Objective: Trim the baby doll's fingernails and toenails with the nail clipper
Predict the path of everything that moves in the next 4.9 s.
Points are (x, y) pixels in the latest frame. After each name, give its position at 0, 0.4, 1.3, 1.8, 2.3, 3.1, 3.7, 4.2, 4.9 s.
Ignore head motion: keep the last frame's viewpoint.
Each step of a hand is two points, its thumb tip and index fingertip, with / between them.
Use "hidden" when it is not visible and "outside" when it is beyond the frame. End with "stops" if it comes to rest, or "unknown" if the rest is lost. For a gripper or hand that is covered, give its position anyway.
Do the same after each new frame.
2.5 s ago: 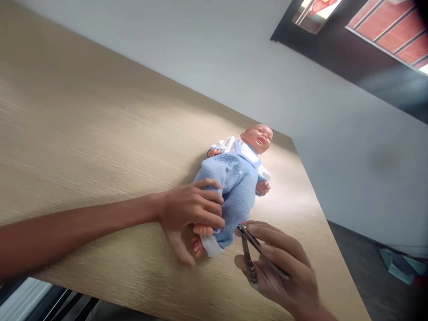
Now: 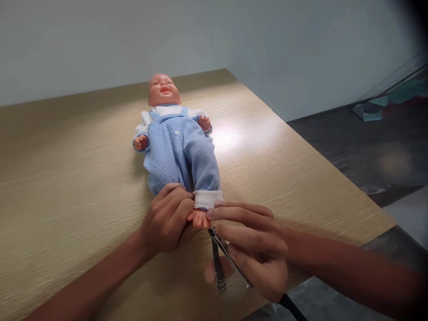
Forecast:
metal nail clipper: (222, 257) (219, 258) hidden hidden hidden (215, 250) (212, 251) (208, 242) (197, 241)
baby doll in blue overalls: (178, 147) (177, 148) (177, 148) (177, 147) (177, 146) (177, 147) (176, 148) (172, 148) (169, 149)
right hand: (216, 243)/(213, 237) (210, 245)/(213, 250) unknown

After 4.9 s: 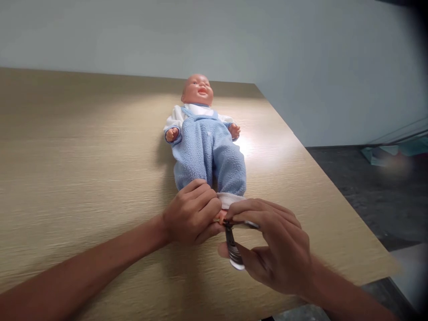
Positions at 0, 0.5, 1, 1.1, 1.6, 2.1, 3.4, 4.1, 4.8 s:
metal nail clipper: (235, 238) (257, 250) (234, 261) (231, 260) (224, 257) (213, 256) (234, 214) (238, 196) (239, 182)
baby doll in blue overalls: (207, 147) (206, 149) (206, 148) (206, 147) (206, 147) (205, 147) (203, 147) (205, 150) (209, 169)
left hand: (229, 226)/(213, 221) (229, 227)/(217, 215) (224, 217)/(216, 216) (224, 216)/(216, 216) (224, 216)/(217, 216) (223, 216)/(216, 216) (220, 215)/(218, 214) (216, 220)/(217, 216) (223, 250)/(224, 245)
right hand: (222, 242)/(232, 226) (239, 261)/(251, 238) (217, 253)/(235, 253) (215, 250)/(230, 256) (214, 242)/(224, 255) (214, 238)/(214, 251) (218, 222)/(224, 214) (219, 209)/(235, 212) (234, 193)/(240, 194)

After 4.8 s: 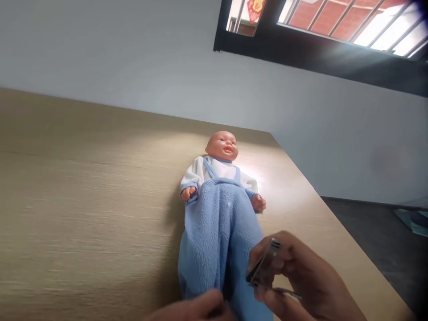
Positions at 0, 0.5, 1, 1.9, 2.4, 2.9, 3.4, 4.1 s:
metal nail clipper: (265, 267) (211, 168) (225, 164) (214, 185) (209, 185) (204, 184) (205, 181) (211, 188)
baby doll in blue overalls: (222, 219) (214, 207) (217, 189) (218, 190) (217, 190) (216, 191) (216, 191) (213, 188)
left hand: outside (191, 212)/(191, 191) (202, 183)/(208, 176) (198, 182)/(208, 177) (198, 183)/(208, 175) (200, 182)/(208, 175) stops
right hand: (262, 285)/(266, 282) (209, 171)/(215, 161) (228, 167)/(232, 157) (208, 197)/(222, 175) unknown

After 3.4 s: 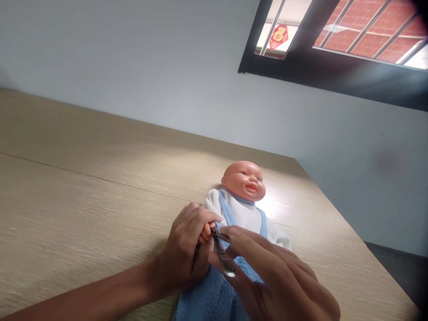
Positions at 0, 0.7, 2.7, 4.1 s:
metal nail clipper: (222, 247) (229, 253) (234, 261) (212, 264)
left hand: (211, 232)/(225, 224) (215, 238)/(221, 224) (212, 240)/(222, 213) (212, 239)/(226, 213)
right hand: (227, 251)/(224, 235) (229, 269)/(244, 240) (230, 269)/(244, 244) (217, 290)/(207, 247)

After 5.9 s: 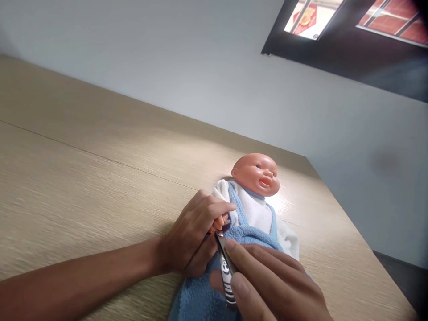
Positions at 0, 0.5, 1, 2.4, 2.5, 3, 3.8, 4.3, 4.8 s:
metal nail clipper: hidden (220, 264) (219, 259) (223, 262) (223, 262) (217, 250) outside outside outside
baby doll in blue overalls: (243, 241) (243, 241) (243, 240) (243, 241) (244, 241) (245, 245) (239, 265) (238, 265) (229, 266)
left hand: (222, 233)/(239, 211) (223, 235)/(238, 214) (222, 235)/(237, 214) (216, 237)/(238, 217) (216, 237)/(238, 217) (219, 237)/(235, 216) (206, 243)/(209, 243) (315, 297)/(324, 303) (310, 289)/(299, 296)

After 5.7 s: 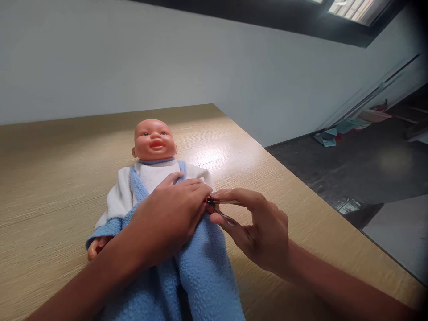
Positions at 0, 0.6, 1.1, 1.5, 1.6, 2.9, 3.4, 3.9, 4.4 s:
metal nail clipper: (223, 209) (234, 197) (223, 227) (222, 227) (225, 225) (223, 227) (219, 229) (220, 223) (242, 229)
left hand: (207, 202)/(207, 208) (215, 202)/(209, 206) (215, 202)/(214, 202) (214, 202)/(214, 202) (214, 203)/(214, 202) (215, 196)/(215, 190) (214, 196)/(213, 195) (213, 199)/(211, 202) (215, 205)/(218, 191)
right hand: (213, 217)/(222, 200) (228, 207)/(242, 189) (213, 236)/(225, 230) (211, 232)/(223, 233) (213, 230)/(222, 226) (207, 234)/(225, 232) (212, 230)/(219, 229) (213, 217)/(218, 212) (226, 241)/(242, 211)

